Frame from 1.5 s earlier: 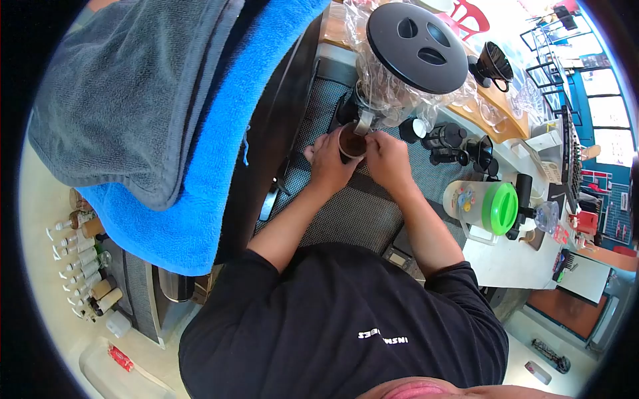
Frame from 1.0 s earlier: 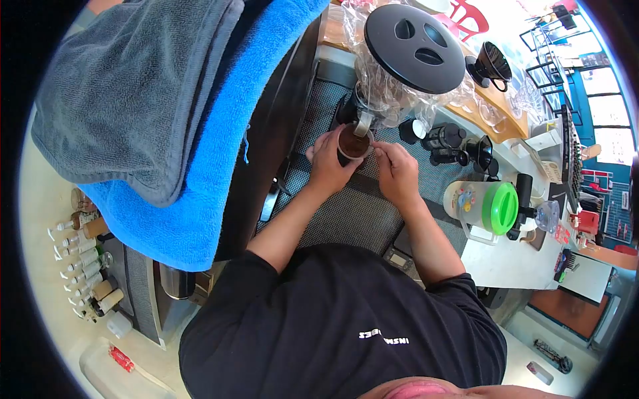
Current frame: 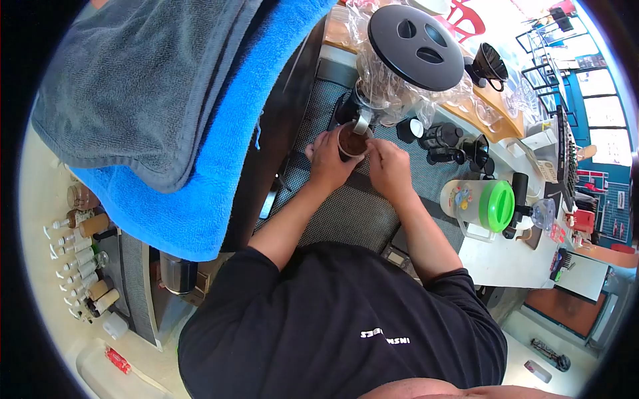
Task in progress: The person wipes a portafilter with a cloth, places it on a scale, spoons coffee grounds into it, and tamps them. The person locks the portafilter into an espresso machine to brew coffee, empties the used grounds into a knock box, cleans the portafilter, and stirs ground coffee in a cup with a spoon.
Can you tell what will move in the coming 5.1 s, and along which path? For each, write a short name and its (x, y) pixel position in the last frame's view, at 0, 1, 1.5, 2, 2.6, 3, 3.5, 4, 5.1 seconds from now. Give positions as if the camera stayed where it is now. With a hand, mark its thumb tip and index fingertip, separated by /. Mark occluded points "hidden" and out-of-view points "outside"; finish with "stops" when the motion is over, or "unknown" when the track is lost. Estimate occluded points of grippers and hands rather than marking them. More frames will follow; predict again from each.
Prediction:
black digital scale with blue display: hidden hidden hidden hidden hidden (214, 199) (214, 199) (222, 195) (290, 227)
left hand: (360, 158)/(344, 127) (359, 159)/(343, 126) (359, 157)/(345, 127) (359, 159)/(344, 126) (346, 196)/(327, 161) (330, 245)/(318, 211) (263, 266)/(264, 251) (187, 200)/(188, 185) (200, 194)/(206, 187)
right hand: (372, 148)/(369, 142) (381, 149)/(378, 142) (369, 150)/(368, 145) (374, 146)/(372, 140) (367, 155)/(374, 143) (362, 154)/(371, 142) (368, 154)/(376, 148) (243, 218)/(241, 216) (309, 262)/(313, 254)

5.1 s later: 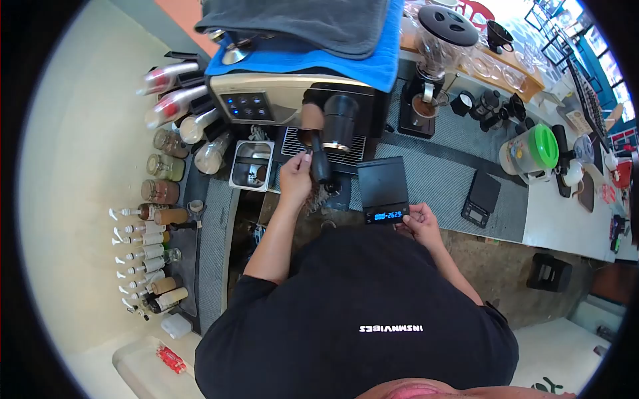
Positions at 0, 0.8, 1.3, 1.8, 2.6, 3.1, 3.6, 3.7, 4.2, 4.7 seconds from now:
black digital scale with blue display: (383, 190) (415, 176) stops
steel portafilter with black handle: (318, 155) (318, 155) (317, 152) (273, 128) (256, 164) (252, 172) (243, 169) (240, 165) (246, 174) (245, 191)
gray shaggy microfiber cloth: (318, 199) (318, 199) (318, 199) (301, 188) (246, 205) (243, 204) (235, 209) (231, 209) (229, 207) (214, 194)
small glass espresso cup: (305, 140) (294, 136) (289, 126) stops
left hand: (307, 155)/(311, 153) (289, 151)/(285, 146) (300, 212)/(302, 201) (297, 200)/(299, 189) (233, 198)/(244, 191) (230, 197)/(242, 190) (223, 203)/(232, 196) (221, 203)/(229, 196) (219, 202)/(227, 194) (219, 216)/(214, 195)
right hand: (405, 215)/(408, 207) (420, 194)/(429, 189) (311, 140)/(311, 146) (269, 117)/(272, 114) (263, 186)/(266, 172) (261, 189)/(257, 176) (251, 185)/(246, 169) (251, 187)/(246, 171) (255, 190)/(250, 175) (248, 191)/(245, 193)

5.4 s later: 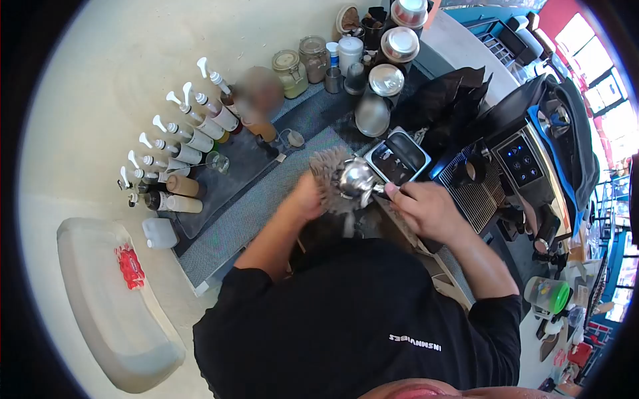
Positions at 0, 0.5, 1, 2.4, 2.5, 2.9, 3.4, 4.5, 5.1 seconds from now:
steel portafilter with black handle: (367, 184) (390, 186) (464, 214) (522, 262) (526, 265) stops
gray shaggy microfiber cloth: (332, 180) (360, 182) (401, 194) (462, 230) stops
left hand: (331, 155)/(355, 162) (349, 152)/(371, 159) (380, 164)/(406, 174) (465, 254)/(463, 246) (469, 261)/(467, 254) (470, 267)/(465, 264) (495, 263)/(492, 257) (519, 244)/(524, 218) (520, 243)/(525, 219)
right hand: (401, 209)/(385, 188) (390, 216)/(394, 194) (448, 241)/(438, 225) (494, 265)/(501, 259) (499, 270)/(507, 265) (478, 283)/(475, 286) (504, 275)/(504, 276) (538, 233)/(536, 230) (538, 233)/(536, 230)

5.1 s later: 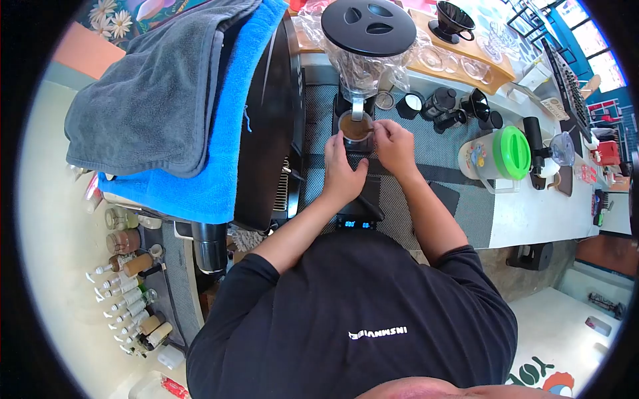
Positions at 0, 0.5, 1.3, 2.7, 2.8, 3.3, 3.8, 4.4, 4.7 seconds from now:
metal spoon: (369, 130) (364, 127) (371, 128) (359, 178) (361, 171) (366, 130) stops
left hand: (362, 160)/(338, 132) (358, 161)/(340, 133) (343, 183)/(334, 158) (332, 200)/(323, 180) (337, 195)/(328, 174) (365, 144)/(335, 118) (362, 145)/(335, 120) (358, 149)/(333, 124) (354, 181)/(336, 152)
right hand: (375, 126)/(374, 123) (374, 132)/(373, 127) (386, 123)/(381, 125) (373, 172)/(367, 173) (380, 166)/(373, 166) (378, 125)/(376, 123) (377, 130)/(375, 125) (382, 125)/(378, 127) (386, 124)/(381, 127)

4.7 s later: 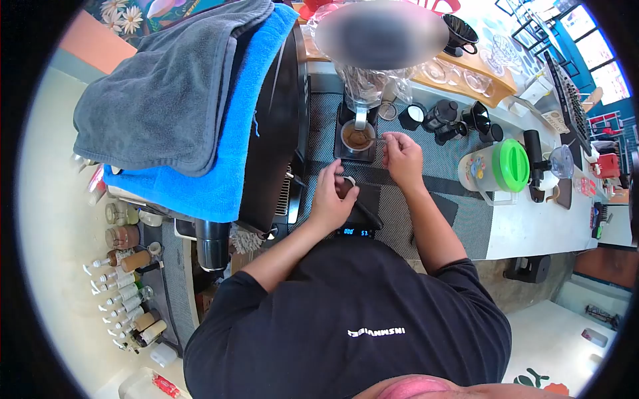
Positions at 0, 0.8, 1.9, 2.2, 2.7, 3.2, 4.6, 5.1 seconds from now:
metal spoon: (372, 139) (359, 188) (371, 140) (359, 140) (371, 139) (370, 156) (372, 144) (369, 138)
left hand: (355, 189)/(338, 160) (331, 213)/(319, 186) (356, 172)/(333, 144) (363, 151)/(336, 125) (360, 156)/(333, 129) (327, 201)/(320, 170) (352, 175)/(330, 145) (361, 153)/(336, 126)
right hand: (388, 134)/(382, 137) (373, 185)/(368, 185) (387, 145)/(384, 139) (369, 144)/(363, 138) (382, 135)/(378, 136) (391, 153)/(384, 152) (391, 148)/(387, 144) (381, 133)/(377, 135)

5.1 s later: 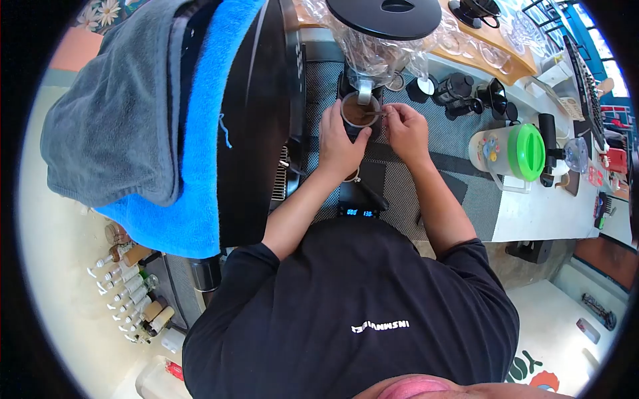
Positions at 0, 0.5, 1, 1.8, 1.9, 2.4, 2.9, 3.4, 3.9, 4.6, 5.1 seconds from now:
metal spoon: (374, 114) (380, 116) (368, 164) (364, 170) (364, 170) (362, 169) (372, 110) (376, 115) (378, 144) (365, 167) (366, 166)
left hand: (365, 131)/(337, 101) (342, 166)/(326, 131) (325, 197)/(318, 163) unknown
right hand: (388, 108)/(384, 110) (401, 111)/(394, 113) (388, 160)/(381, 160) (377, 171)/(373, 167) (376, 172)/(372, 167) (381, 162)/(374, 164) (384, 113)/(381, 109) (391, 109)/(385, 111) (402, 140)/(394, 140) (380, 164)/(375, 163) (383, 163)/(378, 163)

